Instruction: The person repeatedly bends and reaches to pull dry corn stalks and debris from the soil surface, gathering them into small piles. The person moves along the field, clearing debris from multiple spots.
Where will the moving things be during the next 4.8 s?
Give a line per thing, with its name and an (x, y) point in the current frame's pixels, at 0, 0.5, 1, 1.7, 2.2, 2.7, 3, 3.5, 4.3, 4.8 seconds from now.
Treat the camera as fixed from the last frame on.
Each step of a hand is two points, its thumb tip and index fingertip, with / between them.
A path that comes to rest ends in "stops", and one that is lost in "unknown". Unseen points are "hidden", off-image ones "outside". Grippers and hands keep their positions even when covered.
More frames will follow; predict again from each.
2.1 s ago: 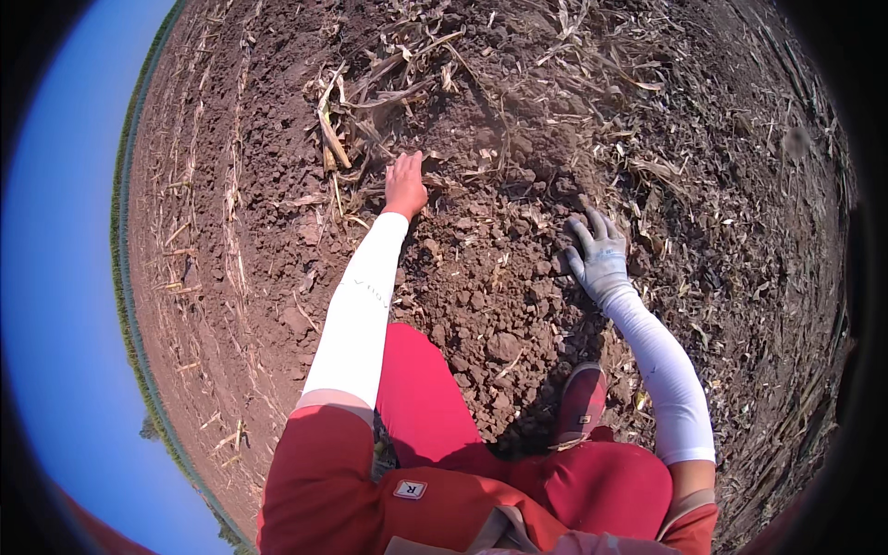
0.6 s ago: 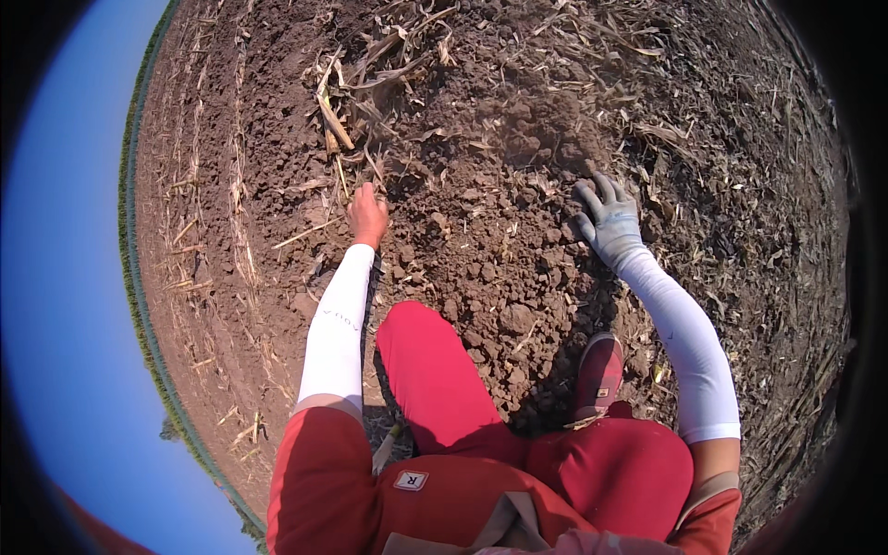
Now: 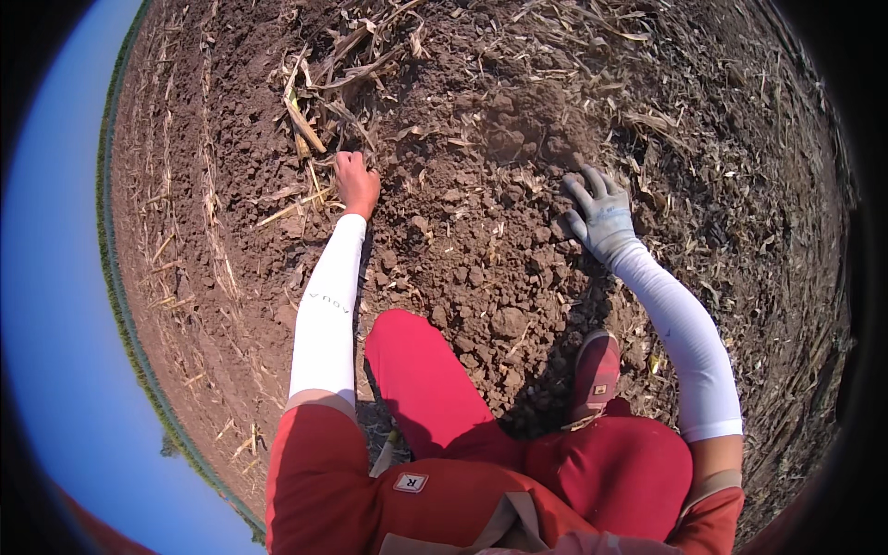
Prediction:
bunch of dry corn husks and thin stalks: (350, 150) (383, 121) (396, 119) (401, 120) (394, 124) (391, 182) (421, 187) (454, 173) (463, 120) (560, 100)
left hand: (369, 171)/(363, 161) (403, 153)/(388, 143) (412, 145)/(407, 129) (404, 149)/(400, 128) (394, 156)/(393, 134) (404, 209)/(386, 201) (426, 229)/(408, 213) (450, 216)/(445, 192) (458, 153)/(460, 137) (554, 137)/(560, 120)
right hand: (572, 211)/(570, 177) (568, 210)/(567, 174) (575, 258)/(580, 230) (578, 258)/(580, 229) (583, 258)/(583, 227) (594, 255)/(591, 225) (594, 254)/(591, 225) (592, 254)/(590, 226) (589, 254)/(587, 229) (585, 259)/(585, 231)

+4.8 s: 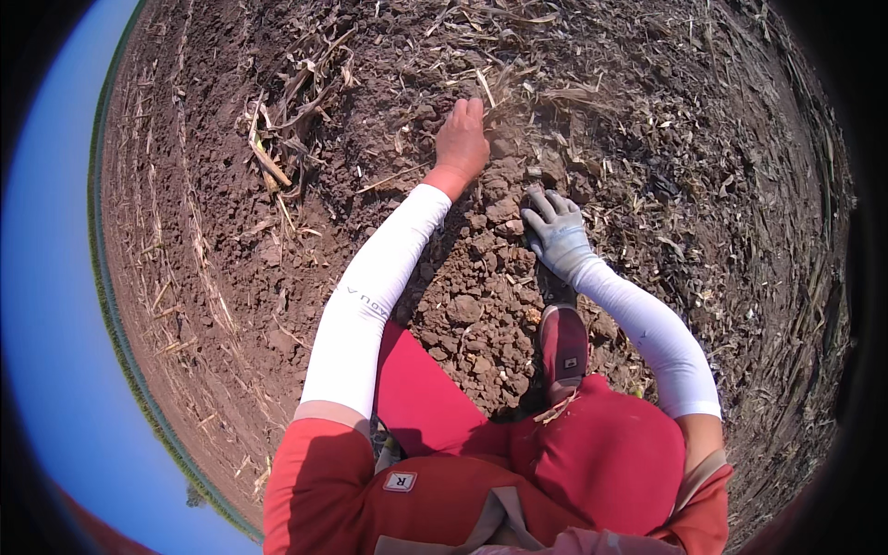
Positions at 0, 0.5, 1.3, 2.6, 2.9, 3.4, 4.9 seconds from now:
bunch of dry corn husks and thin stalks: (483, 97) (537, 94) (550, 109) (683, 384) (677, 304) hidden hidden
left hand: (477, 132)/(477, 115) (539, 114)/(537, 99) (563, 122)/(553, 115) (685, 392)/(732, 363) (544, 129)/(535, 104) (471, 117)/(457, 87) (395, 222)/(399, 260)
right hand: (534, 240)/(528, 213) (529, 246)/(523, 218) (526, 248)/(520, 222) (526, 239)/(521, 217) (529, 242)/(522, 218) (546, 166)/(540, 140) (570, 87)/(571, 64)

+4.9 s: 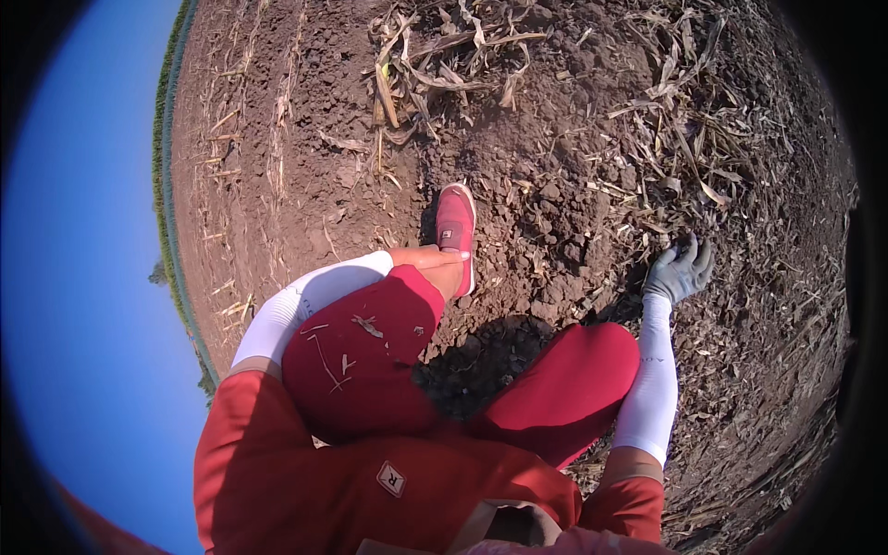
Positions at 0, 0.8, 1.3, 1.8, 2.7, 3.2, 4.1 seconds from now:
pale dry corn leaf: (340, 142) (340, 142) (340, 142) (340, 142) (340, 121) (355, 61) (375, 53)
left hand: (463, 248)/(447, 266) (436, 157)/(432, 177) (384, 106)/(371, 101) (388, 167)/(362, 150) (350, 130)/(349, 127) (381, 73)/(373, 73) (437, 68)/(424, 60)
right hand: (678, 249)/(696, 235) (684, 257)/(702, 243) (706, 232)/(715, 263) (715, 233)/(725, 260) (710, 223)/(716, 251) (707, 225)/(714, 253) (710, 228)/(724, 254)

